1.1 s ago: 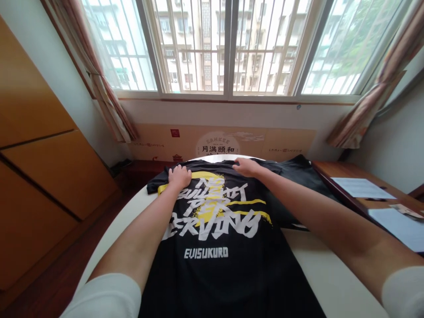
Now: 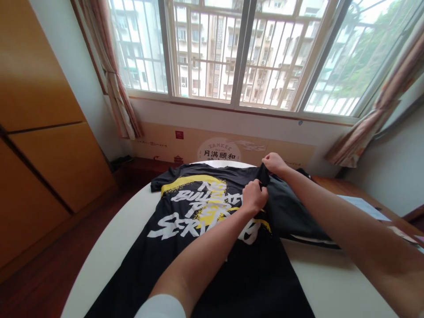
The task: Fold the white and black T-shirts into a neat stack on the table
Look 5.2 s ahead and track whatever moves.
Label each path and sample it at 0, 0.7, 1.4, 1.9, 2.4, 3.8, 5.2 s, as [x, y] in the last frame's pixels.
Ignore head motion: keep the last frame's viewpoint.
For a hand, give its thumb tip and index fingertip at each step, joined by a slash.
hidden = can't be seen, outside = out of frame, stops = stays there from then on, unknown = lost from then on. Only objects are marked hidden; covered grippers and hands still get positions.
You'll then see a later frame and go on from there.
black T-shirt with white and yellow print: [209, 231] [206, 236] [207, 233] [203, 231] [197, 231] [203, 227] [212, 232]
left hand: [263, 187]/[262, 186] [228, 178]/[229, 179] [229, 186]/[233, 182] [236, 183]/[234, 183] [224, 184]/[223, 170] [235, 183]/[229, 176] [236, 183]/[233, 185]
right hand: [263, 161]/[262, 165] [228, 169]/[227, 166] [288, 299]/[308, 314] outside outside outside/[212, 270] [256, 314]/[254, 305]

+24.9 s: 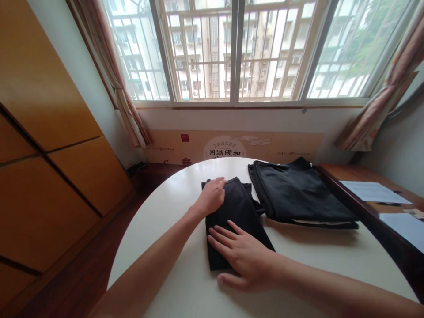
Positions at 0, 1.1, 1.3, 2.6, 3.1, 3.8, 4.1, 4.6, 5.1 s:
black T-shirt with white and yellow print: [235, 219] [234, 228] [234, 227] [297, 188] [301, 188] [298, 191] [297, 189] [303, 187] [303, 187]
left hand: [224, 192]/[228, 184] [208, 192]/[205, 193] [213, 191]/[212, 191] unknown

